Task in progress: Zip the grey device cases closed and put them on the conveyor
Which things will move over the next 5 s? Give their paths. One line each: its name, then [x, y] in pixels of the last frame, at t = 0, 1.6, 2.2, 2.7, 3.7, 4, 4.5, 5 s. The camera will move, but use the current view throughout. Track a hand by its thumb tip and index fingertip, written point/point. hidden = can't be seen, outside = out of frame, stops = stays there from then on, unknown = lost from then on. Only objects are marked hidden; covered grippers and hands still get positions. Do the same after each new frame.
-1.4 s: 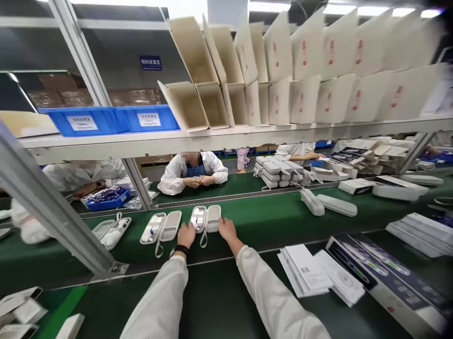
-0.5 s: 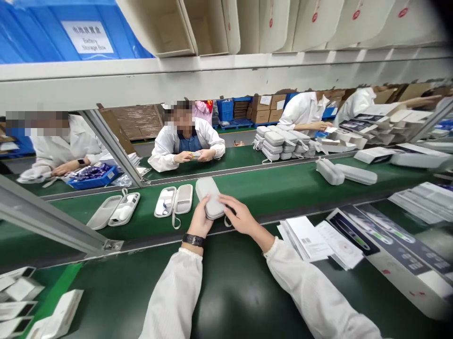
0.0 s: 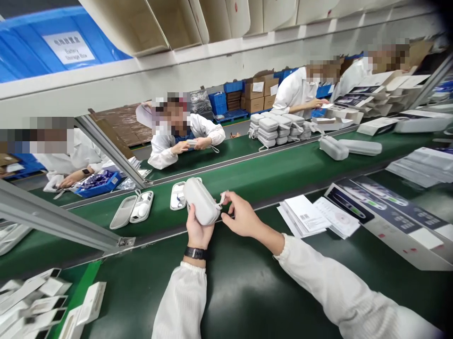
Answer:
grey zip case with strap: [202, 202] [208, 201] [221, 226] hidden hidden hidden hidden [255, 176]
left hand: [194, 204]/[204, 197] [211, 206]/[200, 198] [213, 223]/[214, 205] [219, 228]/[221, 206] [229, 229]/[226, 206] [223, 228]/[222, 206] [230, 213]/[219, 204] [239, 215]/[234, 214]
right hand: [224, 216]/[221, 201] [228, 202]/[228, 205] [230, 202]/[229, 205] [239, 202]/[248, 207] [232, 206]/[241, 215] [233, 214]/[244, 225] [235, 230]/[230, 193] [248, 182]/[257, 178]

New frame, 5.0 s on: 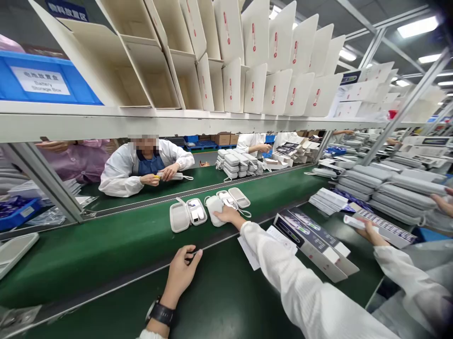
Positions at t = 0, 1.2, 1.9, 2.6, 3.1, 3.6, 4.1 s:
grey zip case with strap: [214, 211] [236, 212] stops
grey zip case with strap: [234, 199] [239, 190] hidden [113, 330] [130, 317] outside [102, 331]
left hand: [200, 249]/[196, 247] [201, 252]/[201, 253] [180, 301]/[164, 276] [150, 287]/[143, 285] [150, 294]/[148, 286] [141, 321]/[140, 295] [131, 300]/[127, 287]
right hand: [212, 212]/[221, 207] [241, 197]/[243, 189] [191, 282]/[190, 266] [168, 271]/[170, 269] [175, 265]/[175, 265] [183, 270]/[190, 272] [154, 302]/[166, 301]

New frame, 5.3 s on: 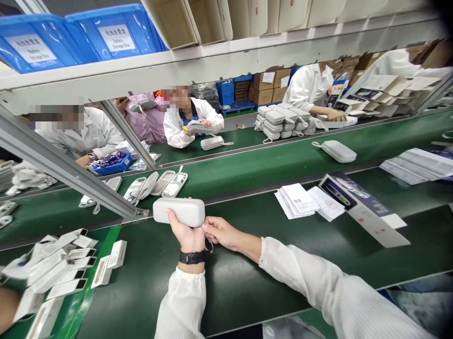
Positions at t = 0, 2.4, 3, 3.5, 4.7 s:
grey zip case with strap: [179, 211] [327, 139] stops
grey zip case with strap: [170, 184] [210, 165] [227, 163] [202, 170] [219, 254]
right hand: [201, 226]/[208, 231] [226, 165]/[226, 171] [241, 162]/[233, 166] [216, 201]/[215, 197] [227, 210]/[232, 211]

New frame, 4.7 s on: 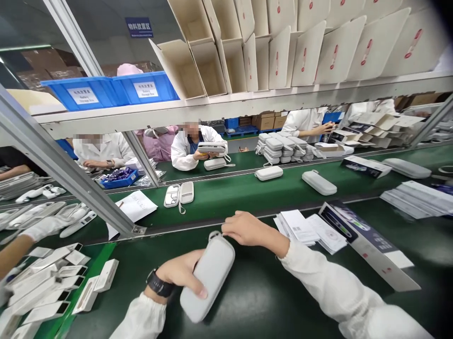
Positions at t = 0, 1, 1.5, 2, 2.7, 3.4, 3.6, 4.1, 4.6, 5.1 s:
grey zip case with strap: [208, 278] [229, 192] [283, 200] stops
grey zip case with strap: [179, 195] [179, 195] [193, 181] [199, 199] [187, 237] [186, 239] [184, 239] [193, 307] [184, 276] [192, 280]
left hand: [203, 301]/[219, 265] [199, 214]/[198, 214] [191, 187]/[194, 192] [200, 200]/[193, 195] [195, 224]/[192, 220] [195, 228]/[182, 224] [192, 228]/[185, 224] [211, 286]/[217, 255] [204, 256]/[204, 241] [212, 261]/[212, 245]
right hand: [224, 233]/[229, 235] [244, 187]/[249, 186] [210, 183]/[207, 187] [222, 200]/[222, 196] [210, 240]/[217, 226] [215, 244]/[212, 249] [223, 244]/[222, 248] [235, 236]/[237, 240] [222, 262]/[224, 264] [232, 266]/[232, 269]

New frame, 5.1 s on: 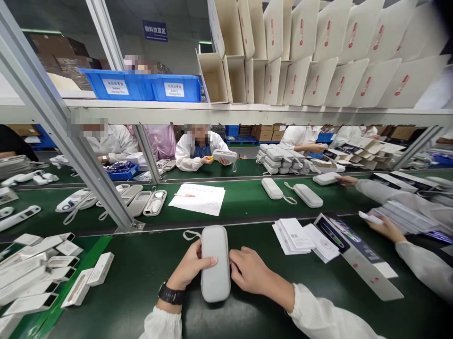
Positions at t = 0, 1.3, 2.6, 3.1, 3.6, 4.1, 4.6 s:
grey zip case with strap: [215, 263] [237, 261] [223, 267] [222, 274] [229, 274] [225, 274] [225, 263]
left hand: [217, 258]/[215, 243] [222, 257]/[226, 248] [220, 258]/[229, 246] [220, 268]/[231, 247] [224, 261]/[236, 255] [228, 267]/[239, 261] [227, 247]/[228, 245]
right hand: [234, 265]/[234, 268] [242, 253]/[245, 257] [241, 245]/[242, 250] [241, 249]/[243, 254] [244, 248]/[245, 256] [233, 238]/[235, 245] [234, 258]/[227, 237]

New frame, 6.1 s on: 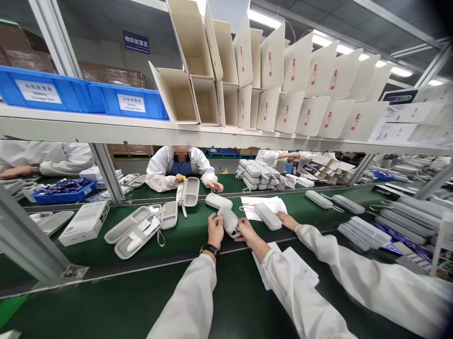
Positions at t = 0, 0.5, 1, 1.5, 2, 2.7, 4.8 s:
grey zip case with strap: [229, 221] [185, 249] [137, 297] [156, 287] [163, 283] [173, 286] [264, 216]
grey zip case with strap: [133, 232] [133, 232] [133, 232] [133, 232] [133, 232] [133, 232] [226, 224]
left hand: [224, 216]/[218, 213] [194, 241]/[192, 235] [156, 274]/[141, 269] [170, 273]/[160, 266] [168, 275]/[163, 267] [183, 281]/[178, 271] [228, 218]/[225, 219]
right hand: [235, 217]/[236, 220] [213, 256]/[211, 249] [174, 292]/[171, 305] [198, 277]/[198, 283] [198, 286]/[199, 292] [197, 272]/[199, 276] [239, 210]/[233, 213]

